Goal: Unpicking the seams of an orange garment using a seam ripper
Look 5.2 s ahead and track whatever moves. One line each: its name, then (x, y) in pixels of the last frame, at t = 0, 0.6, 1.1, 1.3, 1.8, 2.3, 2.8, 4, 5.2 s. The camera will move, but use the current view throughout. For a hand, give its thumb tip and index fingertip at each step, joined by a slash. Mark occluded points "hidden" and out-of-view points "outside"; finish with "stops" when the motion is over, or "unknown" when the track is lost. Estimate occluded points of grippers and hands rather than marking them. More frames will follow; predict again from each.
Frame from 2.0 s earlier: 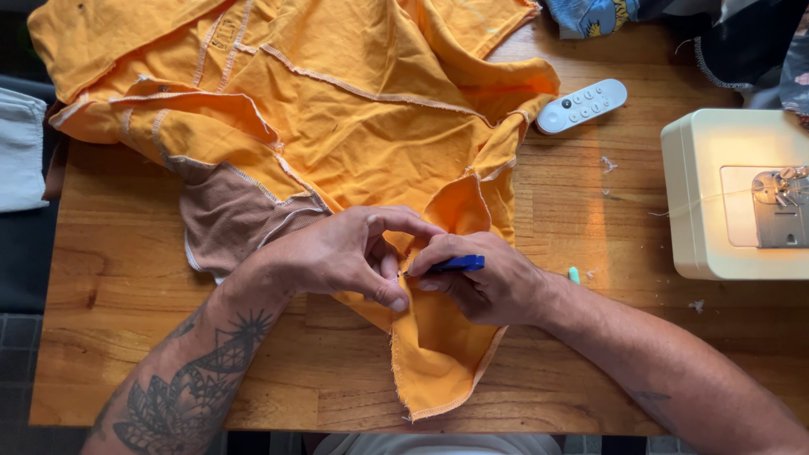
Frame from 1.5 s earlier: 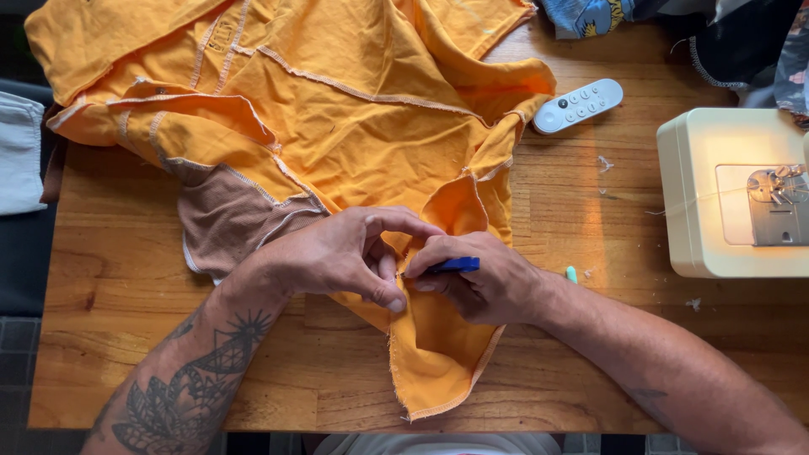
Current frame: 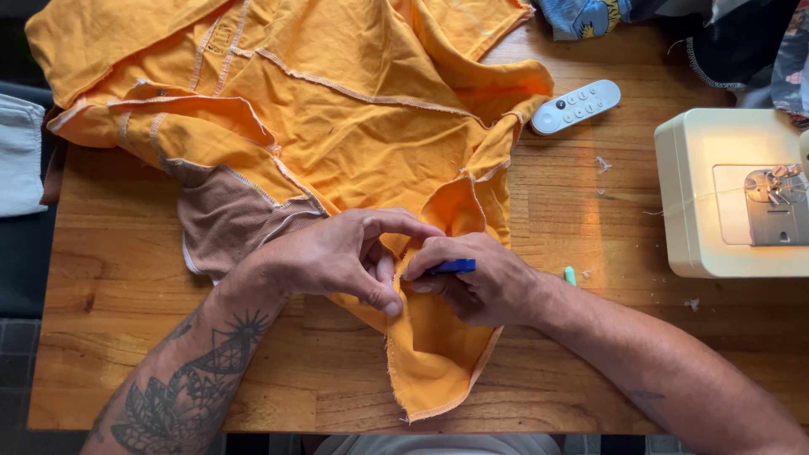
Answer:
orange garment: (340, 142) (339, 142) (340, 142) (341, 143) (342, 142) (342, 142) (341, 141) (322, 160) (326, 130)
blue-handled thread snips: (444, 267) (445, 265) (447, 264) (443, 269) (443, 270) (443, 268) (440, 267) (449, 310) (561, 253)
left hand: (395, 308)/(430, 241) (395, 312)/(429, 244) (390, 312)/(430, 243) (390, 312)/(430, 242) (389, 313)/(429, 243) (390, 317)/(431, 243) (389, 315)/(430, 245) (415, 345)/(378, 312) (449, 242)/(454, 281)
right hand: (416, 278)/(408, 274) (416, 279)/(408, 273) (418, 280)/(410, 276) (417, 282)/(404, 273) (412, 283)/(406, 276) (411, 280)/(400, 275) (410, 281)/(400, 274) (446, 329)/(427, 321) (509, 256)/(515, 258)

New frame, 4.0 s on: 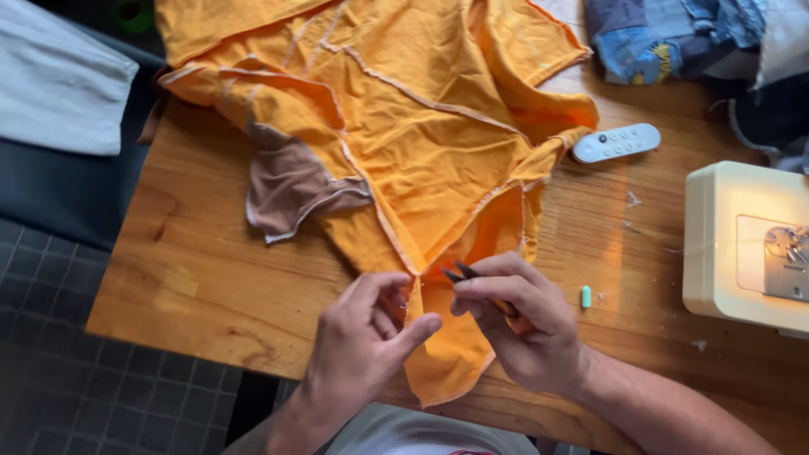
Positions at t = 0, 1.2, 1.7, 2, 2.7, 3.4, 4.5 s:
orange garment: (398, 139) (405, 116) (417, 92) (419, 90) (432, 87) (426, 82) (435, 82)
blue-handled thread snips: (480, 286) (582, 266) (559, 249) (536, 308) (526, 284) (513, 310) (496, 285)
left hand: (438, 320)/(409, 286) (487, 233)/(484, 268) (490, 252)/(490, 263) (487, 249)/(490, 262) (516, 260)/(496, 267) (480, 229)/(486, 243) (485, 237)/(486, 250)
right hand: (473, 302)/(460, 290) (534, 261)/(539, 264) (568, 266)/(552, 227) (517, 309)/(528, 273) (533, 292)/(508, 283) (521, 297)/(490, 303) (503, 270)/(480, 298)

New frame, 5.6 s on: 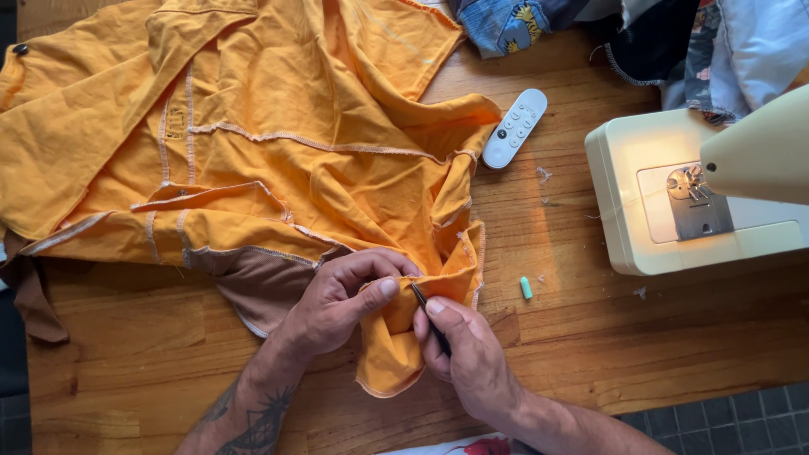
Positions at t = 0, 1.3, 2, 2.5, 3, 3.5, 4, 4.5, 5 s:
blue-handled thread snips: (431, 318) (429, 321) (428, 315) (465, 296) (484, 268) (477, 248) (457, 260) (450, 275) (444, 276)
left hand: (392, 285)/(406, 289) (393, 285)/(406, 290) (397, 289)/(407, 293) (395, 289)/(406, 295) (399, 294)/(387, 308) (409, 314)/(399, 323) (393, 296)/(386, 308) (400, 293)/(394, 303) (404, 293)/(396, 303)
right hand: (434, 303)/(422, 338) (433, 304)/(418, 341) (430, 299)/(419, 334) (432, 292)/(438, 288) (447, 267)/(450, 269) (441, 249)/(449, 251) (443, 278)/(442, 248) (456, 290)/(430, 260) (450, 284)/(415, 257)

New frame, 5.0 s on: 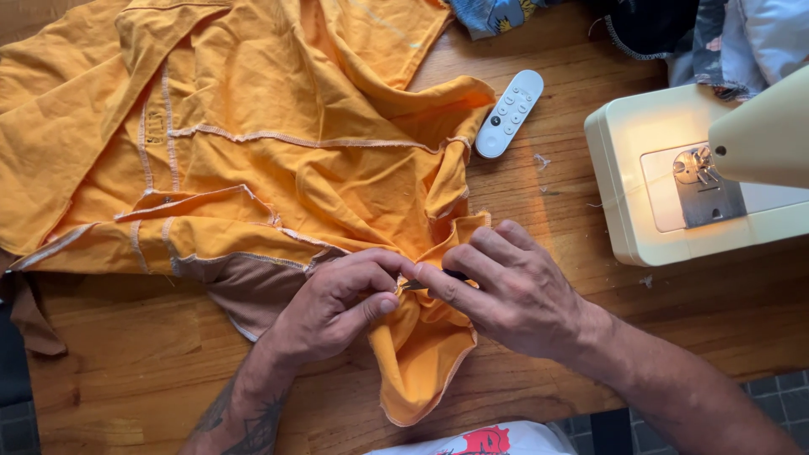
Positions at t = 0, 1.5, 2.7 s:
right hand: (443, 287)/(405, 260) (442, 285)/(404, 258) (448, 274)/(441, 271)

